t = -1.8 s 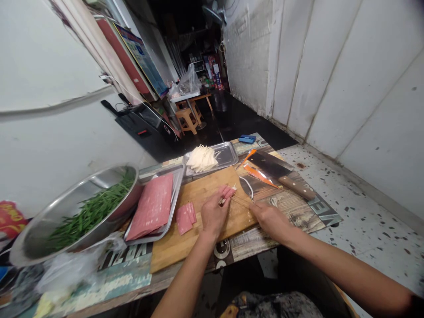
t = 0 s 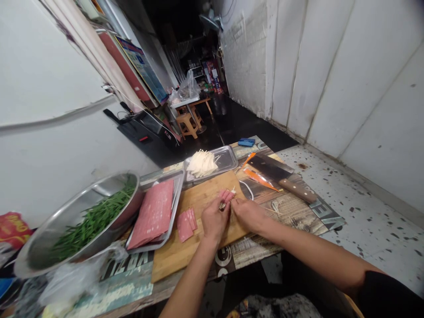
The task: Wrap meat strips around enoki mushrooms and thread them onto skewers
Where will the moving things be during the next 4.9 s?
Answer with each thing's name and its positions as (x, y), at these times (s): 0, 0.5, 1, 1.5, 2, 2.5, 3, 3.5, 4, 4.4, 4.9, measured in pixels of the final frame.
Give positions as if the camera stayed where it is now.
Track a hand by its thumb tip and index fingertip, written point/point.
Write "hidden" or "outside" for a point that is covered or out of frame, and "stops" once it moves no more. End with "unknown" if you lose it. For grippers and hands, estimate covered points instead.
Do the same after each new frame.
bamboo skewer of meat-wrapped enoki rolls: (227, 197) (227, 198) (233, 178) (244, 154) stops
thin pink meat strip: (187, 223) (187, 223) (187, 223) (187, 223) (185, 224) (192, 198) (220, 214) stops
small bunch of enoki mushrooms: hidden hidden hidden hidden hidden hidden hidden hidden (203, 164) (205, 155) (209, 157)
left hand: (228, 202)/(226, 200) (222, 216)/(220, 204) (201, 236)/(200, 225) (201, 237)/(199, 225) (187, 240)/(185, 234) (177, 251)/(171, 238) (223, 239)/(223, 221) (220, 234)/(222, 222) (219, 233)/(220, 221) (208, 216)/(212, 204) (207, 152)/(208, 152)

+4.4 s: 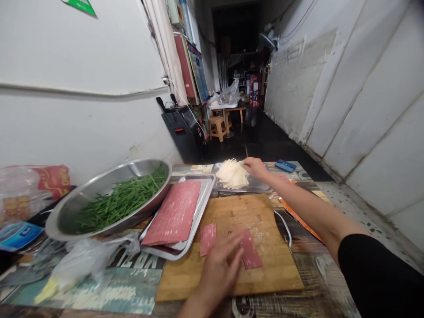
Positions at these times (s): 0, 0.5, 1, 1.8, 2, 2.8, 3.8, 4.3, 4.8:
small bunch of enoki mushrooms: (241, 168) (247, 173) (247, 164) (273, 157) (278, 155) (263, 191) (280, 174) (276, 179) (270, 185)
left hand: (239, 248)/(245, 234) (248, 167)/(249, 167) (247, 162)/(246, 162) (236, 162)/(236, 163) (235, 169)/(234, 165) (263, 200)/(262, 206) (236, 173)/(236, 176) (249, 179)/(248, 184) (263, 203)/(260, 213)
right hand: (243, 165)/(241, 167) (250, 167)/(248, 168) (248, 161)/(249, 162) (277, 150)/(280, 151) (283, 145)/(286, 148) (268, 199)/(269, 200) (278, 176)/(285, 179) unknown

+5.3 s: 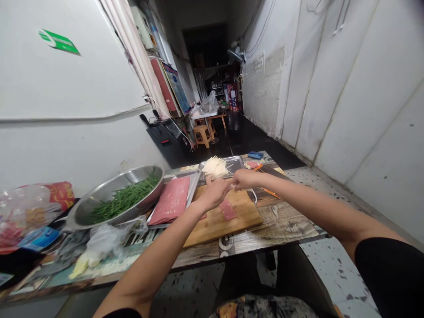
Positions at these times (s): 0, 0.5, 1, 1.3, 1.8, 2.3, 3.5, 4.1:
small bunch of enoki mushrooms: (231, 183) (233, 187) (235, 187) (234, 185) (234, 191) (231, 194) (230, 212) hidden
left hand: (229, 187)/(233, 184) (233, 188)/(229, 196) (235, 187)/(230, 197) (234, 187)/(233, 195) (230, 181)/(234, 187) (231, 191)/(234, 192) (230, 219)/(232, 215) (229, 213)/(232, 211)
right hand: (236, 190)/(238, 191) (237, 189)/(241, 190) (236, 190)/(243, 191) (234, 192)/(236, 193) (227, 184)/(233, 184) (227, 188)/(233, 189) (233, 215)/(234, 216) (229, 210)/(230, 212)

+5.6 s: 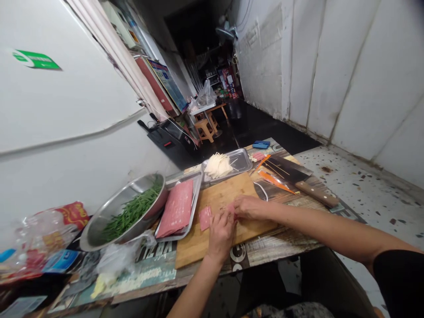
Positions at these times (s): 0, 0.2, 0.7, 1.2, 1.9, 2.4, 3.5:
left hand: (234, 219)/(236, 213) (234, 217)/(236, 217) (234, 217)/(235, 213) (233, 215)/(234, 218) (232, 214)/(233, 213) (232, 211)/(233, 212) (231, 206)/(232, 211)
right hand: (232, 215)/(237, 216) (233, 215)/(238, 215) (234, 216)/(237, 217) (236, 214)/(236, 213) (235, 212)/(235, 214) (234, 213)/(236, 211) (231, 206)/(233, 207)

